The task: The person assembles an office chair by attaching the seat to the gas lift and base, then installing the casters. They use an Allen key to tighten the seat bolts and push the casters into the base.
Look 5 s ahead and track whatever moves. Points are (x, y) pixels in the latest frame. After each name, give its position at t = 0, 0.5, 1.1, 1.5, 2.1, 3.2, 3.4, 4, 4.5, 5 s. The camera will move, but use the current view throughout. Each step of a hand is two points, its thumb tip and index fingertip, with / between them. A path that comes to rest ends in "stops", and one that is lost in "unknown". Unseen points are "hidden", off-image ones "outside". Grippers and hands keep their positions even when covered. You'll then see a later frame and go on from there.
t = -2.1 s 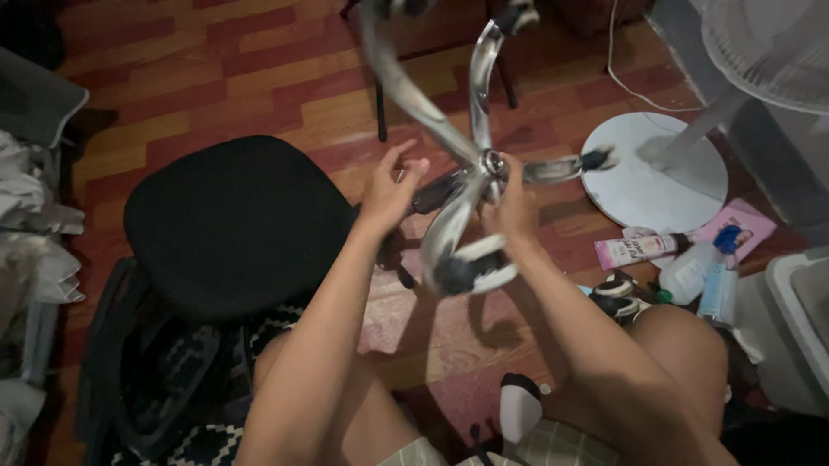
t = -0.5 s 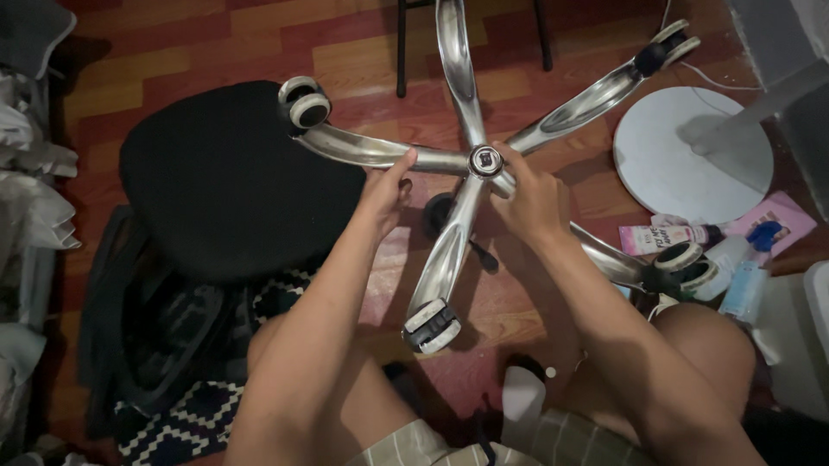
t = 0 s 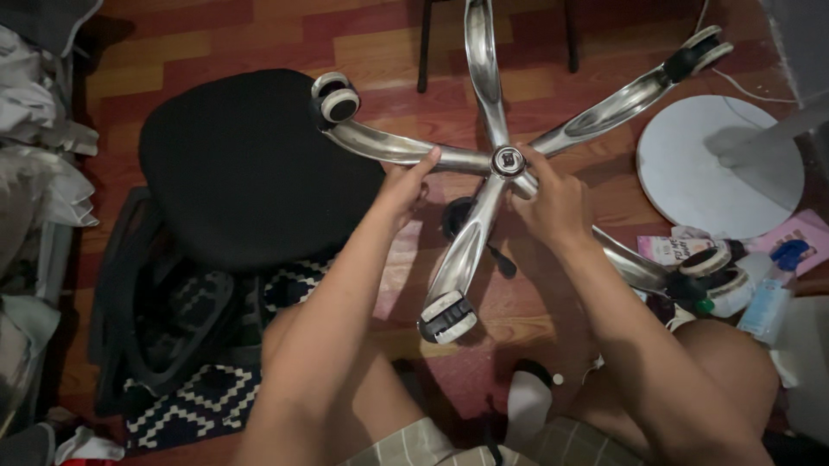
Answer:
chrome five-leg chair base with casters and gas lift: (508, 162) (509, 165) (509, 173) (516, 175) (510, 175) (498, 177) (499, 176) (516, 176) stops
left hand: (438, 152)/(433, 160) (357, 138)/(324, 112) (359, 125)/(319, 130) (355, 153)/(345, 133) (354, 153)/(349, 128) (367, 151)/(359, 122) (378, 152)/(363, 121) (387, 153)/(363, 117) (372, 154)/(362, 127) (374, 158)/(368, 137)
right hand: (508, 195)/(520, 143) (521, 192)/(521, 144) (524, 211)/(525, 155) (532, 209)/(536, 162) (377, 175)/(352, 82) (354, 157)/(366, 119) (359, 146)/(379, 121) (381, 159)/(355, 124) (392, 138)/(404, 84) (360, 154)/(352, 103)

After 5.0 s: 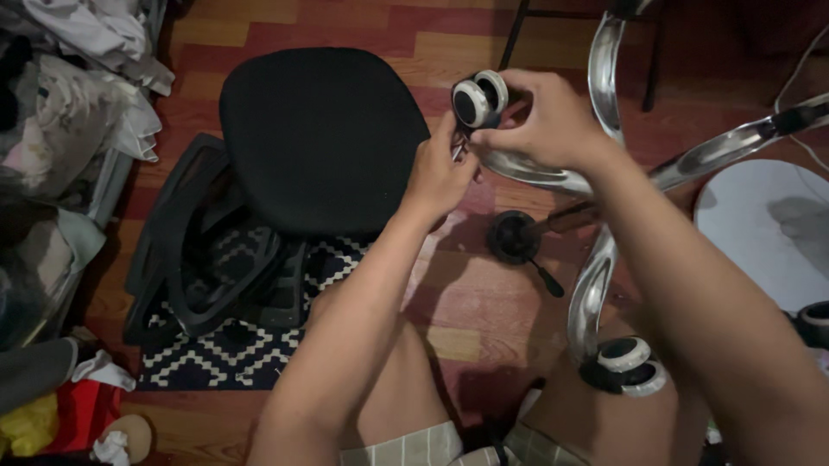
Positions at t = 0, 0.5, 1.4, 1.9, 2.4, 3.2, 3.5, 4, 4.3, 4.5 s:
chrome five-leg chair base with casters and gas lift: (622, 194) (621, 195) (612, 180) (596, 185) stops
left hand: (474, 148)/(473, 125) (477, 153)/(474, 107) (442, 119)/(423, 123) (428, 100)/(422, 117) (439, 106)/(408, 116) (439, 103)/(404, 112) (434, 118)/(416, 86) (434, 109)/(413, 96) (432, 107)/(410, 101) (441, 109)/(418, 93)
right hand: (473, 141)/(473, 88) (502, 170)/(503, 119) (469, 179)/(485, 151) (454, 175)/(487, 171) (455, 172)/(476, 147) (457, 171)/(480, 148) (458, 171)/(481, 158) (461, 168)/(476, 138) (460, 167)/(474, 134) (461, 165)/(469, 126)

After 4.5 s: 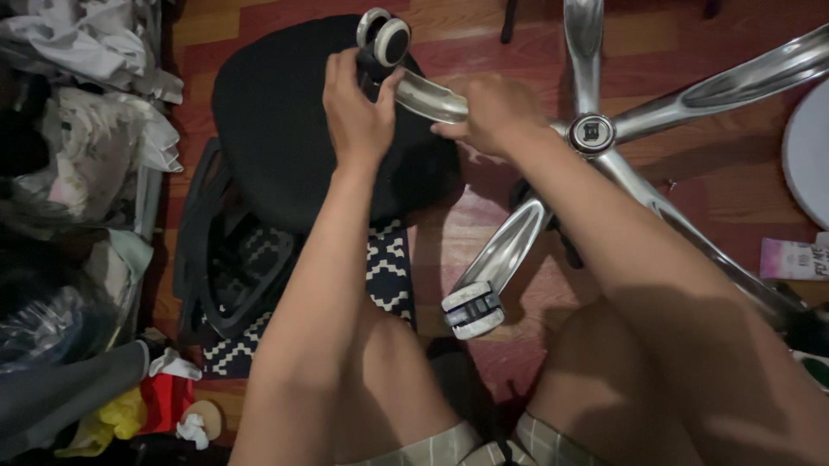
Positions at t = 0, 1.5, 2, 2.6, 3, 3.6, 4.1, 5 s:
left hand: (398, 72)/(370, 59) (391, 55)/(358, 43) (384, 51)/(358, 57) (384, 59)/(360, 59) (389, 83)/(365, 57) (371, 77)/(368, 62) (388, 85)/(370, 70) (398, 76)/(378, 78)
right hand: (432, 133)/(438, 84) (434, 119)/(435, 82) (404, 106)/(405, 95) (410, 89)/(397, 91) (414, 85)/(411, 89) (360, 77)/(395, 58) (356, 67)/(383, 52) (372, 77)/(369, 50)

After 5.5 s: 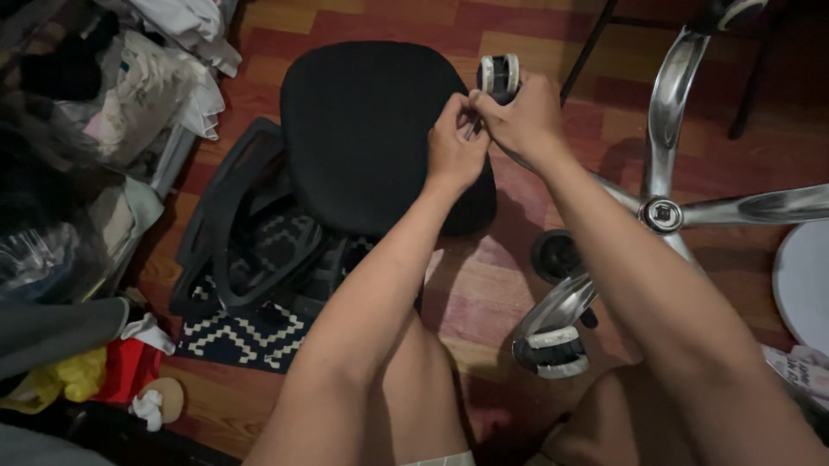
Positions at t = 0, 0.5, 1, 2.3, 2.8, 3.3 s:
chrome five-leg chair base with casters and gas lift: (661, 216) (662, 215) (663, 202) (671, 164) (666, 176) (652, 181)
left hand: (490, 120)/(478, 112) (491, 121)/(479, 112) (487, 117)/(471, 102) (611, 234)/(614, 210) (680, 224)/(681, 186) (697, 177)/(663, 177)
right hand: (476, 92)/(492, 97) (478, 95)/(497, 94) (571, 154)/(586, 120) (708, 231)/(716, 208) (734, 216)/(754, 213) (738, 211)/(740, 186)

